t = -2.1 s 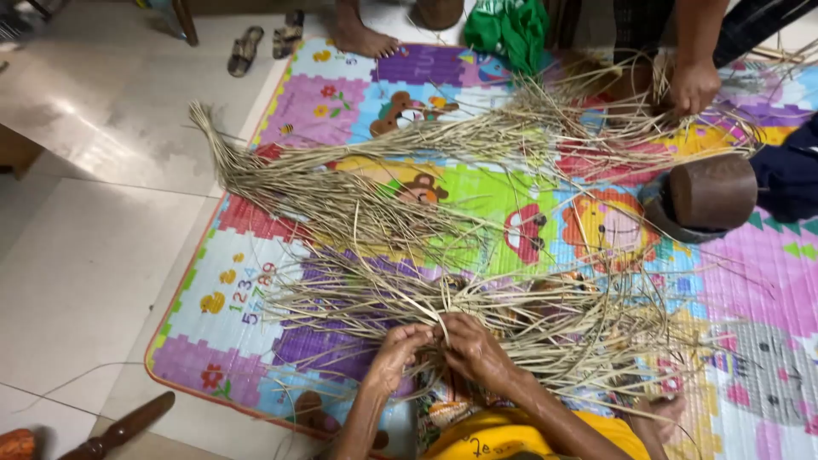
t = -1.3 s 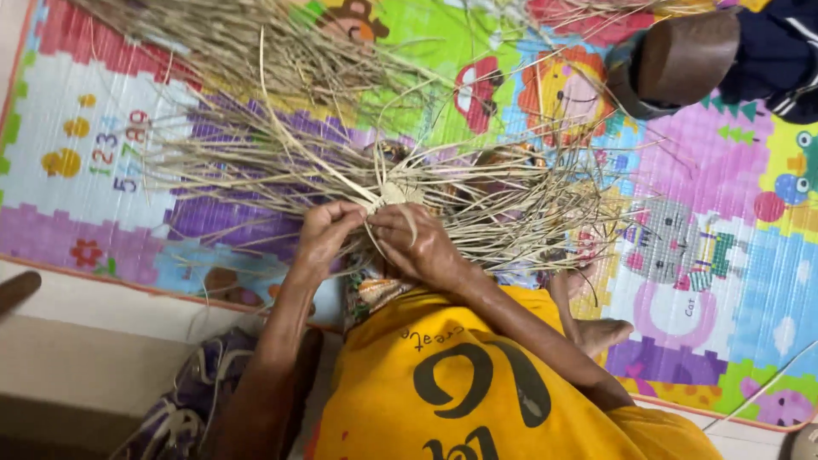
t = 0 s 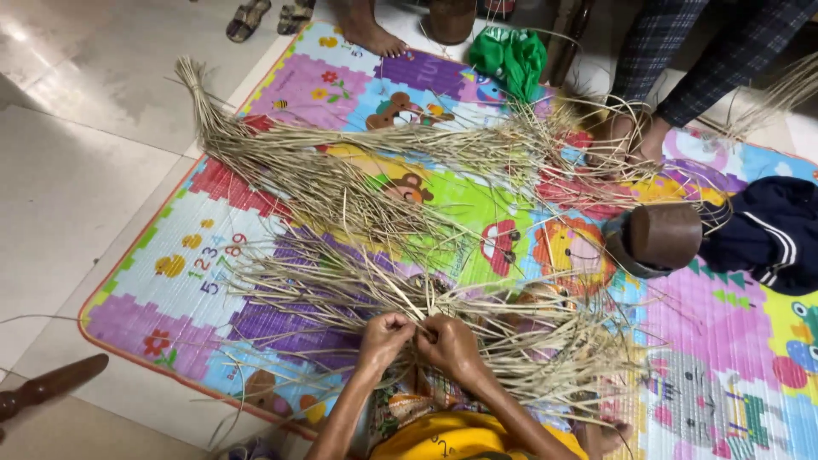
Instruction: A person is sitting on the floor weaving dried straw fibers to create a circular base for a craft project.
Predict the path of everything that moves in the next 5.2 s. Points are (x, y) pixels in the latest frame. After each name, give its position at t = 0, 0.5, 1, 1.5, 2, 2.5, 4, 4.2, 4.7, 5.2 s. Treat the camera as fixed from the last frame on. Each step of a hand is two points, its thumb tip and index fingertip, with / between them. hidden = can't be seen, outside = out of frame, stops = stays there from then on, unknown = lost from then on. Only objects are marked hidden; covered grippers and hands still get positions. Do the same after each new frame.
round woven straw base with loose strands: (432, 325) (416, 321) (417, 318) (421, 321) (423, 323) (423, 321) (433, 332) (432, 336) (433, 332) (428, 324)
right hand: (423, 337)/(423, 346) (408, 304)/(412, 297) (408, 317)/(404, 314) (411, 316)/(414, 320) (409, 328)/(411, 324) (422, 316)/(423, 309) (421, 336)/(422, 329) (422, 331)/(424, 325) (425, 329)/(422, 315) (423, 347)/(429, 341)

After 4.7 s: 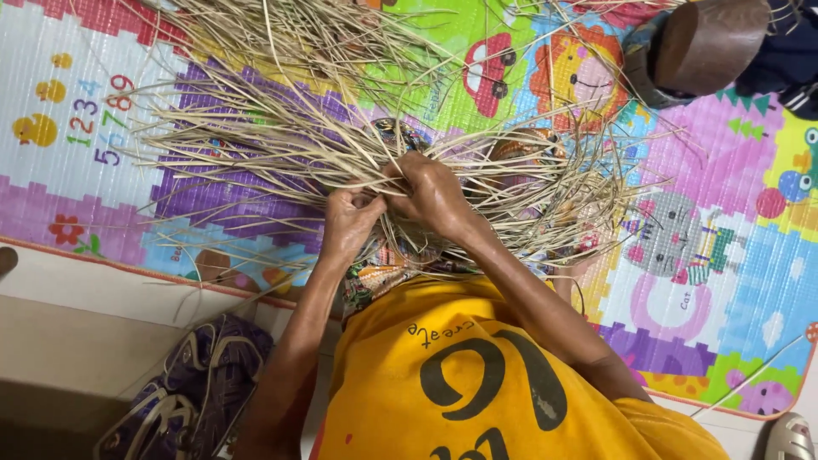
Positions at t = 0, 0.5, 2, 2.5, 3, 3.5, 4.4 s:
left hand: (391, 196)/(388, 191) (376, 196)/(374, 205) (397, 207)/(392, 211) (392, 198)/(388, 204) (391, 203)/(386, 205) (392, 203)/(395, 205) (392, 201)/(389, 196)
right hand: (392, 194)/(388, 176) (390, 215)/(398, 207) (403, 232)/(414, 227) (409, 238)/(412, 237) (395, 209)/(402, 225) (389, 196)/(392, 195) (379, 193)/(376, 191)

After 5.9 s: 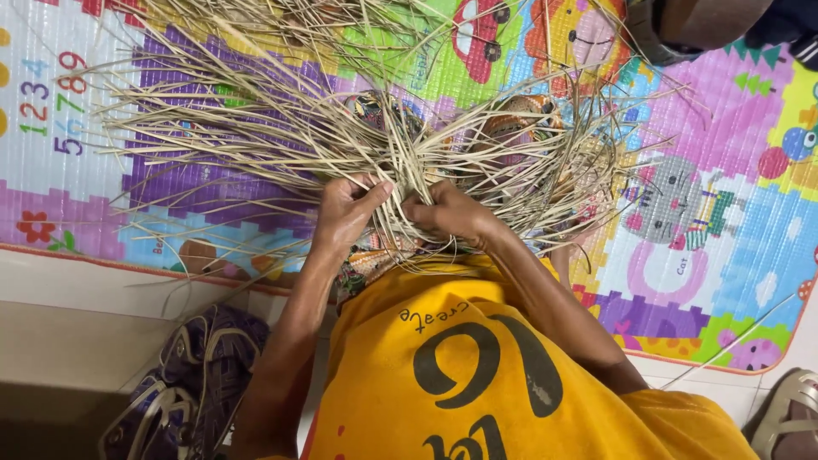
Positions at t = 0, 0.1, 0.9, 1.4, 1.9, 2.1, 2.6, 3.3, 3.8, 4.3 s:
left hand: (391, 185)/(388, 194) (388, 187)/(386, 193) (395, 188)/(392, 196) (392, 191)/(393, 185) (375, 194)/(385, 193) (381, 191)/(385, 191) (378, 193)/(379, 203) (379, 191)/(380, 195) (378, 181)/(382, 184) (370, 169)/(368, 176)
right hand: (409, 214)/(413, 224) (409, 208)/(409, 217) (394, 213)/(411, 220) (394, 165)/(402, 154) (394, 216)/(401, 214) (395, 213)/(401, 197) (395, 210)/(401, 216) (400, 168)/(412, 163) (374, 198)/(381, 200) (452, 187)/(429, 179)

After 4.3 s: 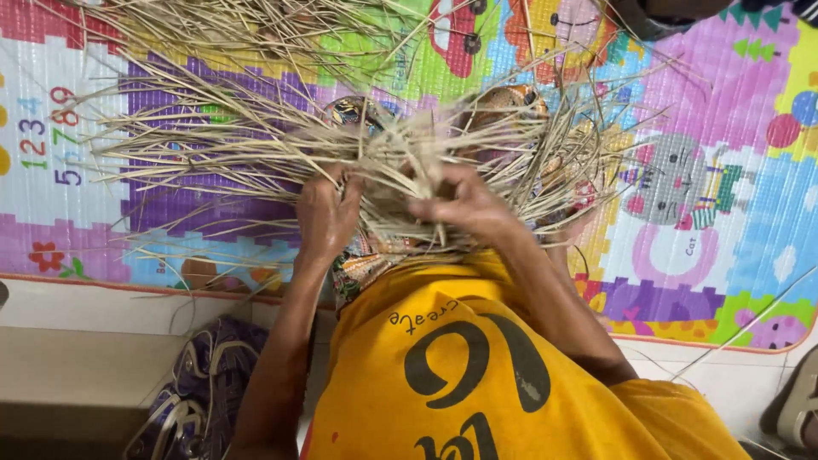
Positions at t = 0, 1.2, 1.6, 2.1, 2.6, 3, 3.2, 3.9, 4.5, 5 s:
round woven straw base with loose strands: (394, 185) (381, 180) (383, 177) (378, 175) (360, 166) (380, 173) (379, 174) (384, 177) (396, 181) (389, 184)
left hand: (353, 173)/(353, 180) (345, 159)/(343, 174) (9, 101)/(67, 111) (351, 183)/(346, 206) (316, 176)/(326, 190) (351, 172)/(348, 185) (354, 167)/(341, 172) (376, 181)/(367, 169) (377, 175)/(369, 178) (371, 207)/(350, 192)
right hand: (433, 183)/(411, 177) (409, 221)/(395, 178) (404, 219)/(403, 166) (388, 225)/(379, 175) (494, 254)/(495, 241) (388, 216)/(378, 186) (378, 184)/(364, 164) (376, 175)/(383, 171) (359, 203)/(353, 192) (354, 170)/(348, 156)

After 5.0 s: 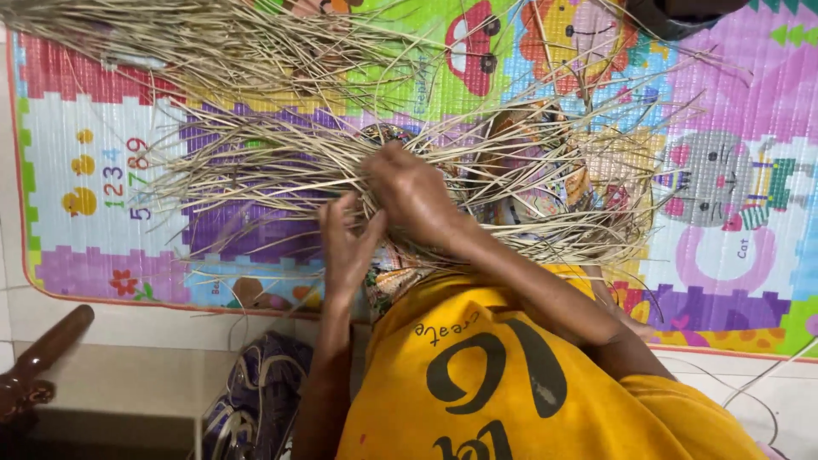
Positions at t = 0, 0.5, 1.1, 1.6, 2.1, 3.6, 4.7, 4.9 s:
round woven straw base with loose strands: (399, 194) (390, 196) (388, 202) (391, 205) (395, 187) (377, 182) (370, 188) (380, 173)
left hand: (385, 218)/(366, 205) (359, 188)/(352, 203) (352, 203)/(352, 212) (359, 208)/(360, 216) (366, 196)/(362, 196) (356, 180)/(360, 179) stops
right hand: (365, 184)/(358, 172) (391, 184)/(382, 180) (377, 186)/(381, 184) (385, 195)/(391, 189) (380, 184)/(391, 184) (362, 183)/(351, 176) (361, 173)/(363, 171) (370, 199)/(378, 204)

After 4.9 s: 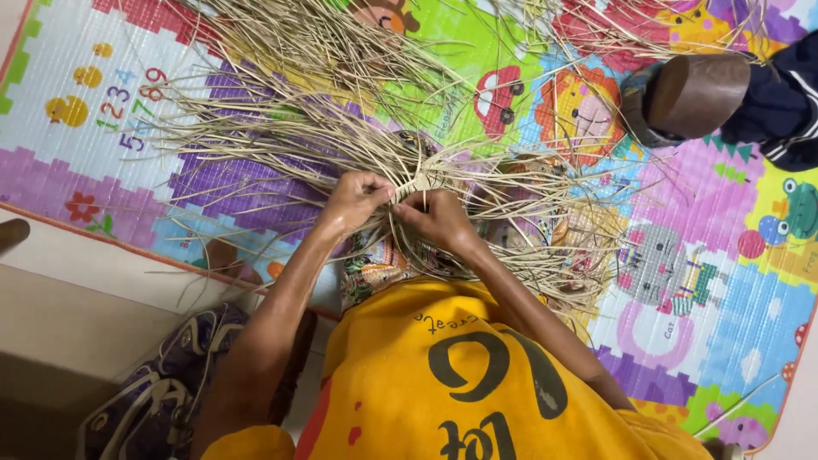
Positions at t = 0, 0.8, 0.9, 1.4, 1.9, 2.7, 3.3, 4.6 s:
round woven straw base with loose strands: (414, 192) (397, 212) (400, 209) (400, 211) (401, 215) (406, 218) (411, 209) (410, 212)
left hand: (388, 196)/(390, 191) (377, 193)/(379, 193) (375, 206)/(381, 205) (378, 212)/(382, 205) (396, 211)/(391, 210) (392, 209)/(393, 215) stops
right hand: (401, 211)/(404, 218) (401, 212)/(399, 204) (406, 225)/(401, 219) (394, 232)/(399, 221) (380, 198)/(381, 201) (396, 217)/(399, 211) (401, 226)/(407, 221) (420, 210)/(429, 199)

